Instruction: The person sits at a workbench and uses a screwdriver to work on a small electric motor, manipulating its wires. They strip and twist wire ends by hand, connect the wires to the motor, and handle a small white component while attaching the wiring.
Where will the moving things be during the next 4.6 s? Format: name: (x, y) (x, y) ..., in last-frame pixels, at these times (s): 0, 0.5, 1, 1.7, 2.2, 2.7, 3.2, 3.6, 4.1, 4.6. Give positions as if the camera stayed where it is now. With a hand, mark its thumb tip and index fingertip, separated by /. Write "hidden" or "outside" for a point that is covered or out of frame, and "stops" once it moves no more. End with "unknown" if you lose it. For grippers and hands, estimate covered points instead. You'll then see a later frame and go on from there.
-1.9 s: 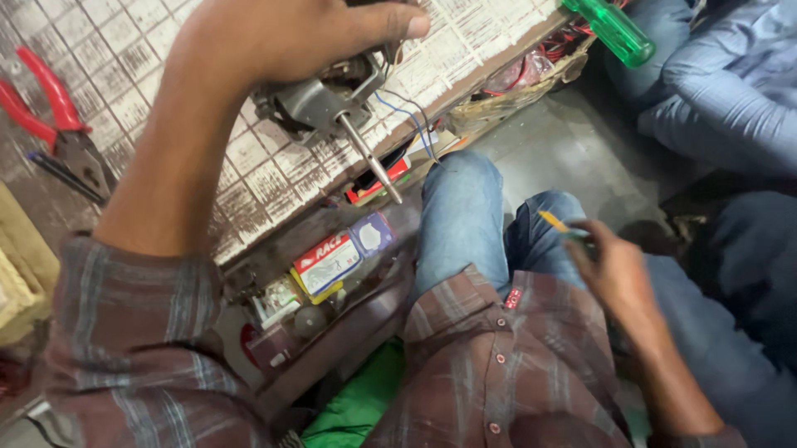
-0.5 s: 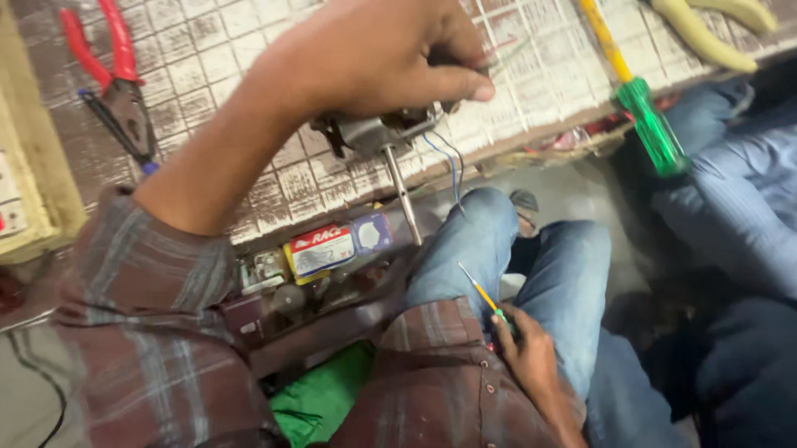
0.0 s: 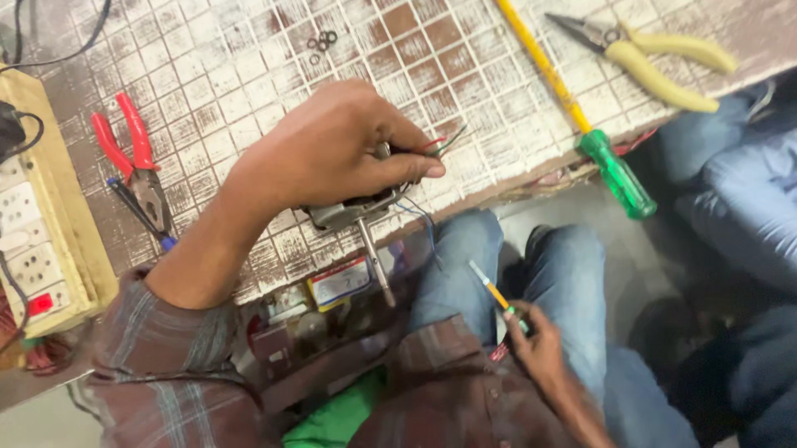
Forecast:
small green-handled screwdriver with yellow shaft: (508, 307) (523, 183) (483, 141) stops
white cylindrical capacitor with red leads: hidden hidden hidden hidden hidden (550, 244) (541, 243) (527, 243) (509, 265) (457, 269)
small grey electric motor with wires: (349, 203) (349, 201) (347, 201) (354, 201) (356, 201) (345, 196) (347, 194) (320, 170) stops
left hand: (434, 173)/(429, 152) (429, 158)/(418, 147) (439, 160)/(430, 140) (439, 161)/(430, 146) (440, 159)/(432, 141) (431, 163)/(427, 135) (434, 163)/(444, 119) (450, 120)/(454, 92) (474, 210)/(470, 185) (440, 228)/(448, 215)
right hand: (502, 303)/(507, 291) (517, 195)/(535, 186) (478, 225)/(477, 216) (398, 178)/(397, 154) (436, 195)/(425, 175) (540, 251)/(557, 233) (557, 257)/(551, 234) (536, 249)/(533, 229) (498, 262)/(519, 238) (430, 280)/(462, 234)

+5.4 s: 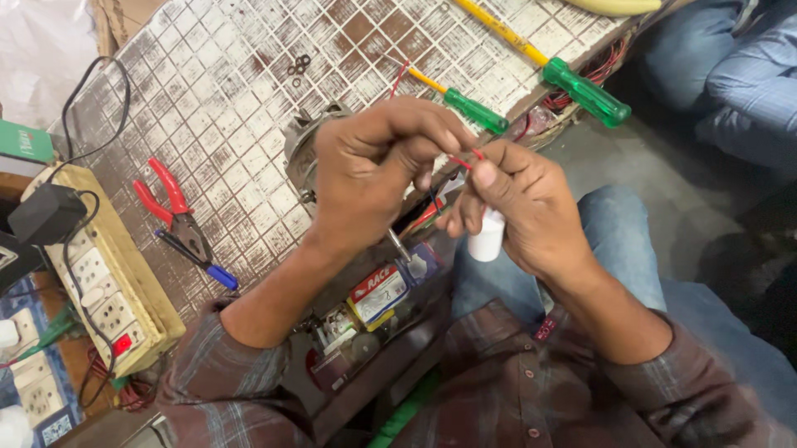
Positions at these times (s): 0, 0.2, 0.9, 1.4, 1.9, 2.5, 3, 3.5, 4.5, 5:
white cylindrical capacitor with red leads: (487, 235) (485, 218) (499, 210) (495, 254) (510, 306) (543, 235) (527, 226) (496, 230) (501, 215) (508, 175)
left hand: (440, 127)/(447, 136) (427, 127)/(424, 94) (449, 140)/(445, 83) (469, 174)/(468, 170) (477, 175)/(461, 174) (456, 113)/(436, 62) (439, 117)/(431, 95) (427, 145)/(404, 66) (432, 136)/(425, 101) (432, 101)/(436, 81)
right hand: (484, 167)/(469, 171) (487, 167)/(489, 162) (522, 167)/(513, 159) (500, 196)/(481, 206) (510, 223)/(500, 260) (582, 165)/(555, 177) (541, 184)/(544, 176) (500, 216)/(499, 200) (499, 195)/(495, 181) (506, 149)/(508, 134)

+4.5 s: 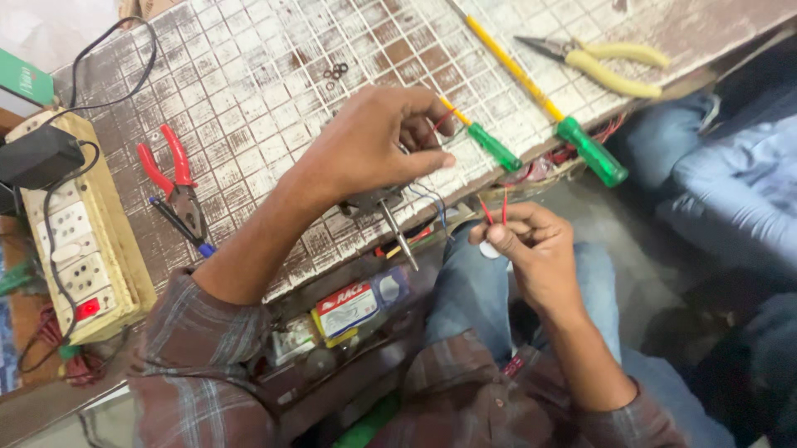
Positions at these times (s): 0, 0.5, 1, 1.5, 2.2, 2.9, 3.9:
white cylindrical capacitor with red leads: (491, 248) (506, 212) (492, 192) (488, 200) (493, 200) (520, 213) (496, 195)
left hand: (448, 162)/(446, 129) (455, 130)/(461, 114) (469, 133)/(463, 123) (467, 149)/(477, 123) (462, 151)/(474, 103) (463, 163)/(478, 72) (454, 158)/(464, 111)
right hand: (493, 229)/(490, 216) (509, 188)/(511, 175) (493, 158)/(495, 147) (491, 171)/(492, 159) (498, 165)/(498, 154) (541, 172)/(544, 161) (526, 149)/(521, 140)

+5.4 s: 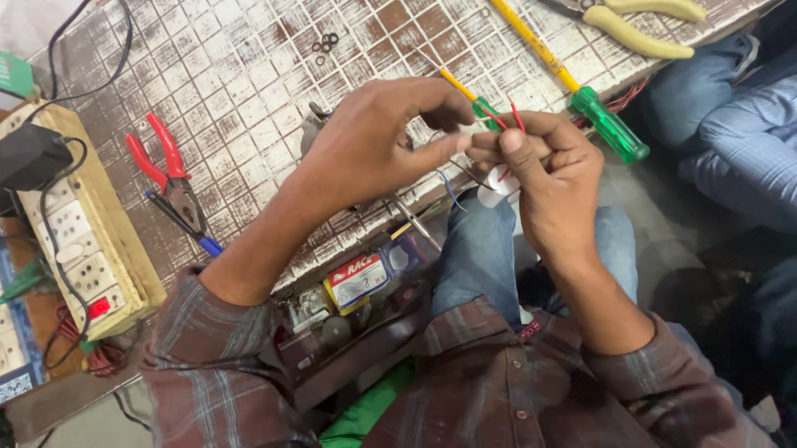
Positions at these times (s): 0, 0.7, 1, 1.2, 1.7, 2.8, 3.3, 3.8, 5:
white cylindrical capacitor with red leads: (498, 185) (506, 182) (515, 166) (520, 159) (511, 169) hidden hidden hidden hidden
left hand: (462, 146)/(465, 118) (470, 141)/(459, 121) (468, 125)/(455, 98) (459, 123)/(454, 64) (479, 165)/(487, 51) (437, 114)/(439, 104) (439, 112)/(444, 97) (444, 122)/(451, 104) (445, 127)/(441, 116)
right hand: (511, 134)/(507, 121) (519, 135)/(508, 122) (504, 113)/(496, 103) (501, 105)/(495, 98) (536, 101)/(527, 97) (478, 124)/(469, 115) (473, 121)/(464, 114) (457, 130)/(461, 121) (456, 135)/(463, 123)

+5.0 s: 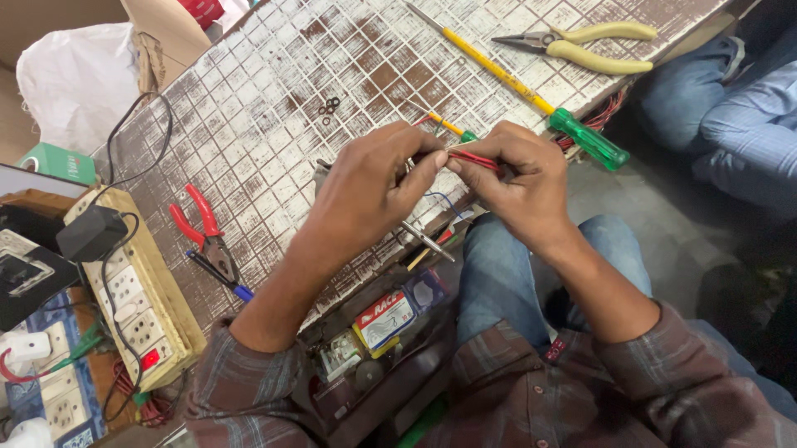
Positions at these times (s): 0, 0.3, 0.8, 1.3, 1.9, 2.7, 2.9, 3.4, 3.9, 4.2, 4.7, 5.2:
left hand: (439, 159)/(435, 151) (431, 162)/(431, 171) (437, 170)/(441, 150) (431, 150)/(428, 142) (417, 161)/(419, 163) (499, 271)/(487, 258) (469, 231)/(467, 219) (460, 222)/(454, 218) (457, 233)/(446, 228) (459, 234)/(449, 233) (445, 231)/(440, 220) (444, 224)/(449, 225)
right hand: (453, 165)/(458, 154) (450, 176)/(450, 159) (450, 165)/(453, 153) (451, 166)/(454, 155) (459, 184)/(458, 168) (500, 193)/(495, 181) (496, 207)/(494, 192) (475, 214)/(468, 201) (470, 221)/(462, 211) (470, 222)/(462, 212) (466, 224)/(458, 214) (468, 228)/(467, 218)

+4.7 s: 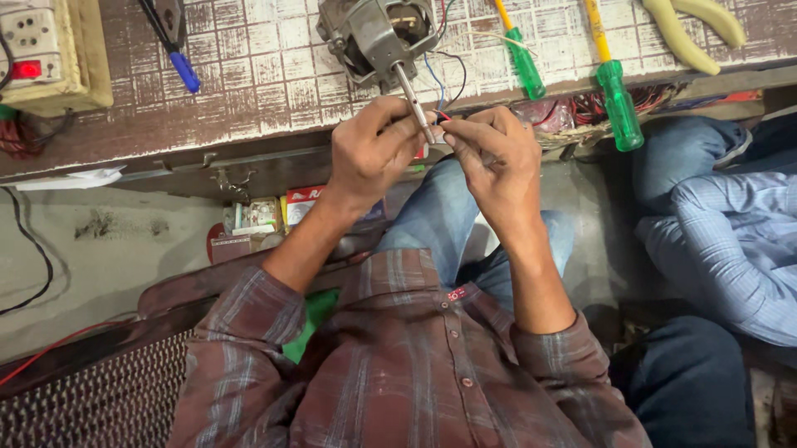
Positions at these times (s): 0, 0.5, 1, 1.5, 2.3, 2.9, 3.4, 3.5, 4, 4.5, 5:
white cylindrical capacitor with red leads: (438, 134) (442, 142) hidden hidden (448, 157) (442, 153) (437, 151) (437, 151) (439, 158) (441, 160) (462, 143)
left hand: (425, 132)/(428, 116) (427, 128)/(431, 134) (427, 140)/(425, 129) (431, 135)/(425, 125) (437, 148)/(427, 135) (431, 135)/(428, 124) (404, 136)/(402, 132) (416, 147)/(411, 138) (434, 147)/(435, 134) (442, 139)/(440, 134) (460, 117)/(458, 114)
right hand: (448, 137)/(448, 122) (447, 143)/(454, 131) (449, 145)/(455, 132) (447, 142)/(454, 130) (450, 143)/(457, 130) (444, 148)/(454, 133) (470, 166)/(480, 155) (468, 168)/(477, 159) (448, 152)/(445, 141) (465, 134)/(462, 135) (471, 123)/(472, 95)

